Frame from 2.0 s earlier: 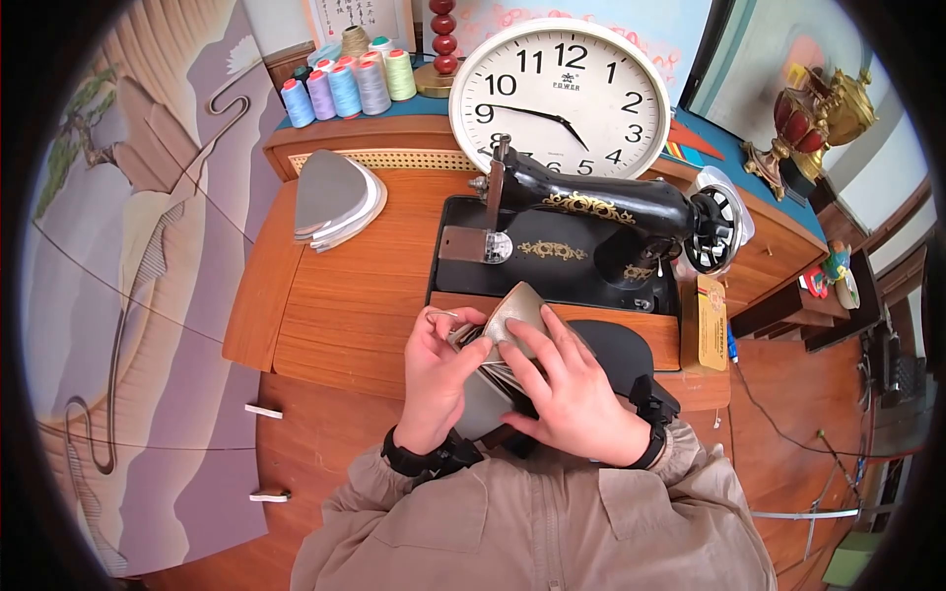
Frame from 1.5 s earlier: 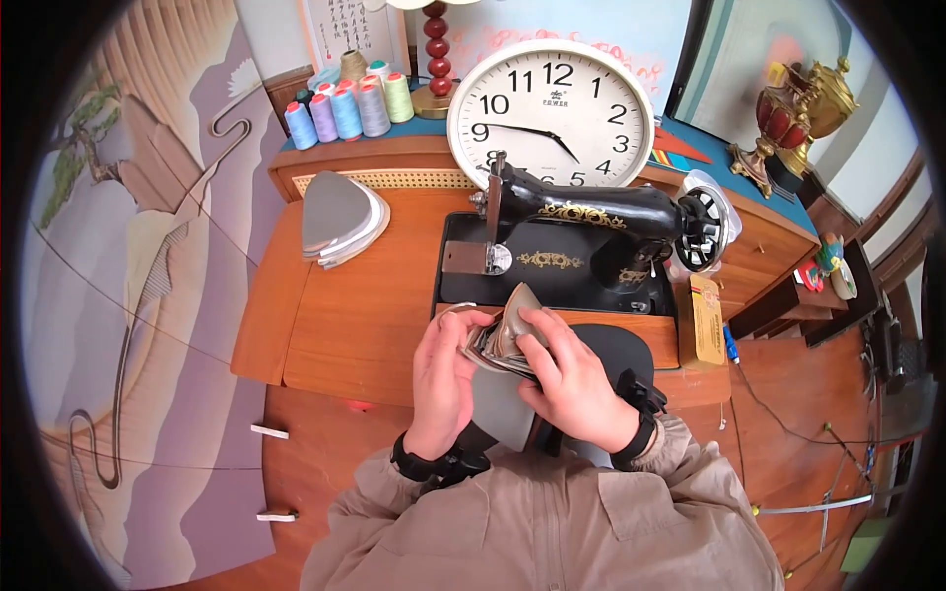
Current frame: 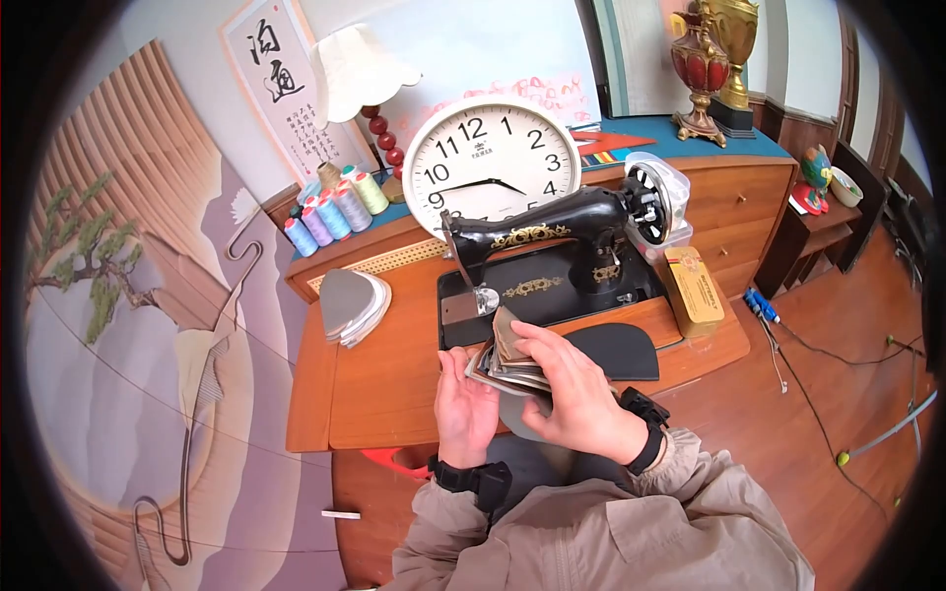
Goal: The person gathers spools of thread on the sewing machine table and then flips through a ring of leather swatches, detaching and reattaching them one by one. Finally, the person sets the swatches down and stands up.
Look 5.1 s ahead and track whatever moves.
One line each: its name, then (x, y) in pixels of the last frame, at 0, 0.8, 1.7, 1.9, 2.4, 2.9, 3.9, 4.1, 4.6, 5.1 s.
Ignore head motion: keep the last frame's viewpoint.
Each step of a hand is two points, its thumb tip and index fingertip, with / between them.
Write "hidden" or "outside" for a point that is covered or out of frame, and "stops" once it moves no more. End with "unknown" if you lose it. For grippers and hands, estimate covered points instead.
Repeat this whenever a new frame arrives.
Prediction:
ring of leather swatches: (510, 366) (503, 370) (509, 372) (480, 388) (467, 413) (474, 414) (475, 414) (476, 410) (473, 403) (474, 413)
left hand: (436, 352)/(458, 371) (447, 359)/(465, 377) (422, 373)/(436, 397) (388, 382)/(402, 405) (373, 380)/(381, 401) (381, 380)/(394, 391) (380, 381)/(408, 380) (392, 386)/(415, 376) (386, 371)/(412, 379) (387, 374)/(399, 387)
right hand: (539, 397)/(526, 344) (523, 398)/(500, 355) (484, 440)/(468, 384) (486, 457)/(464, 400) (586, 435)/(588, 444) (650, 518)/(647, 521) (639, 515)/(639, 517) (639, 510)/(640, 511) (639, 504)/(642, 506) (637, 499)/(641, 501)

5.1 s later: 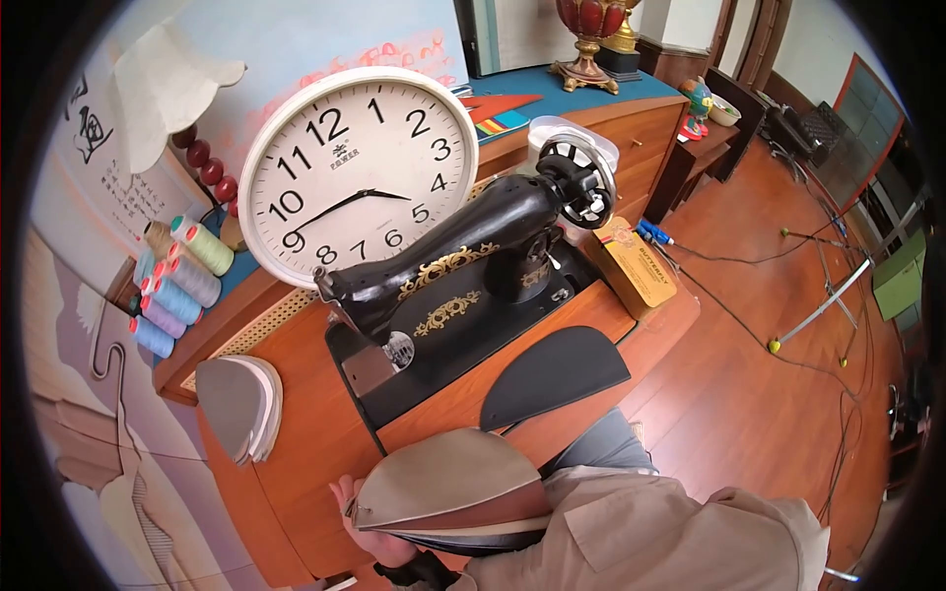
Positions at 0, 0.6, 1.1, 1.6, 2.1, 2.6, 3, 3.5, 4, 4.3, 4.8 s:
ring of leather swatches: (451, 491) (452, 493) (453, 494) (473, 507) (498, 518) (524, 516) (533, 517) (522, 518) stops
black leather swatch: (556, 374) (556, 374) (556, 374) (556, 374) (557, 366) (550, 434) (562, 430) (534, 469) (523, 476) stops
left hand: (330, 490)/(356, 503) (327, 485)/(352, 503) (329, 486)/(352, 505) (341, 509)/(371, 531) (369, 534)/(410, 549) (414, 537)/(459, 543) (432, 540)/(475, 544) (411, 523)/(451, 541) (412, 540)/(454, 551) stops
right hand: (640, 484)/(640, 482) (647, 482)/(649, 479) (657, 494)/(660, 490) (619, 462)/(627, 462) (506, 424)/(502, 416) (555, 461)/(544, 450) (567, 469)/(558, 460) (537, 495)/(524, 487) (542, 505)/(522, 504) (555, 512)/(532, 511) (550, 521)/(539, 516)

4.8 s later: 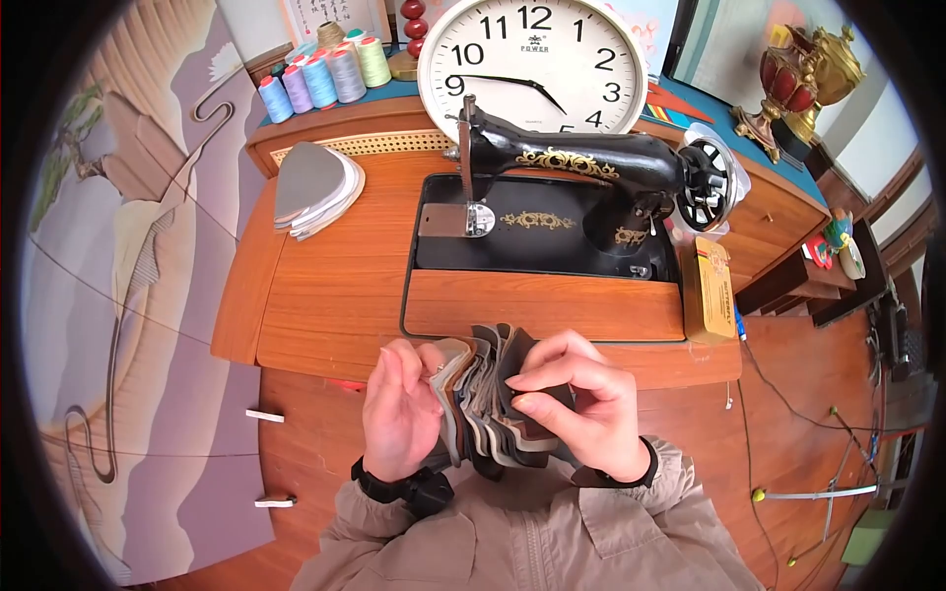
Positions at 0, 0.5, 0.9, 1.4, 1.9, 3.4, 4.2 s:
ring of leather swatches: (485, 399) (516, 358) (508, 343) (502, 350) (500, 352) (503, 355) (512, 341)
black leather swatch: (522, 362) (557, 324) (537, 325) (533, 332) (534, 339) (552, 357) (566, 347)
left hand: (376, 345)/(406, 384) (423, 261)/(451, 300) (435, 274)/(468, 286) (426, 286)/(454, 305) (432, 295)/(461, 310) (446, 300)/(478, 316) (449, 304)/(495, 312)
right hand: (517, 403)/(514, 385) (505, 378)/(537, 307) (503, 345)/(527, 298) (500, 352)/(524, 314) (491, 358)/(515, 300) (498, 378)/(523, 321) (511, 346)/(527, 280)

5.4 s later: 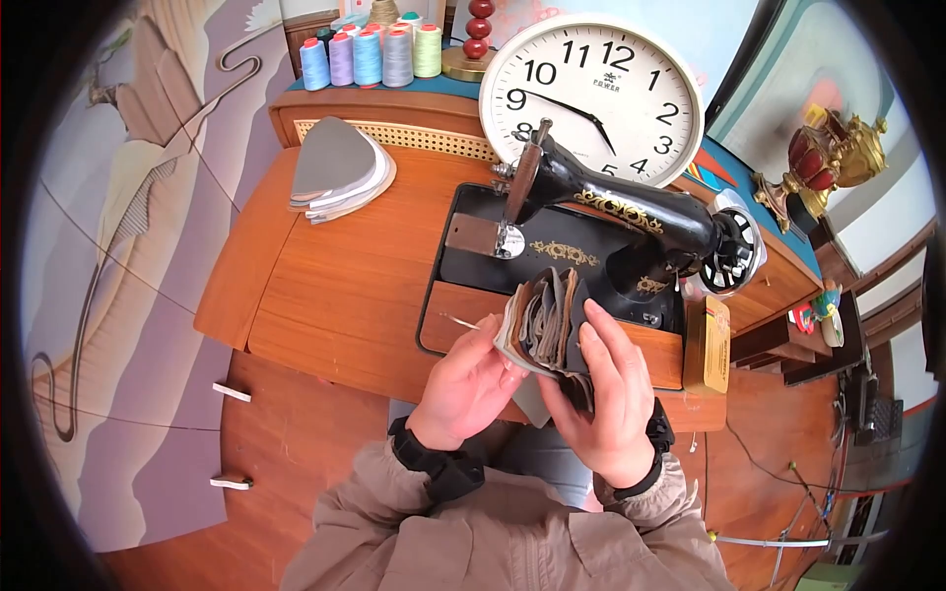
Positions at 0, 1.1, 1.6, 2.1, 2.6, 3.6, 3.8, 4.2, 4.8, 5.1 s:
ring of leather swatches: (541, 332) (564, 344) (582, 347) (602, 366) (606, 375) (590, 366) (585, 367) stops
black leather swatch: (578, 340) (599, 347) (620, 343) (639, 367) (639, 371) (605, 352) (603, 351) stops
left hand: (471, 326)/(524, 293) (501, 343)/(537, 335) (506, 359)/(532, 325) (508, 364)/(530, 373) (512, 360)/(527, 373) (510, 380)/(505, 379) (511, 375)/(504, 377) (502, 377)/(493, 381) (463, 383)/(477, 374) (463, 381)/(480, 371)
right hand: (557, 372)/(582, 327) (563, 386)/(598, 365) (570, 391)/(607, 369) (589, 418)/(604, 371) (564, 426)/(607, 357) (551, 393)/(552, 345) (546, 392)/(544, 344) (536, 388)/(531, 341) stops

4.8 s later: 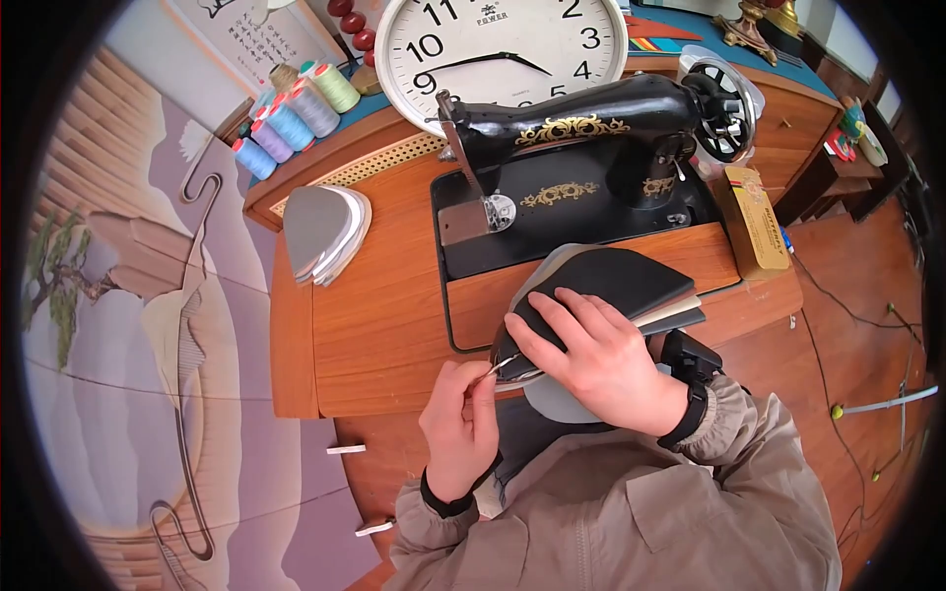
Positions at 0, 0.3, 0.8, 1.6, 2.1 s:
ring of leather swatches: (587, 318) (593, 318) (593, 320) (555, 327) (511, 343)
black leather swatch: (599, 293) (604, 293) (605, 295) (570, 328) (507, 342)
left hand: (482, 378)/(491, 366) (480, 377)/(489, 363) (482, 377)/(497, 364) (600, 388)/(557, 310) (465, 367)/(483, 324)
right hand: (554, 355)/(524, 318) (556, 358)/(524, 321) (554, 362)/(528, 325) (567, 434)/(547, 345) (569, 373)/(556, 305)

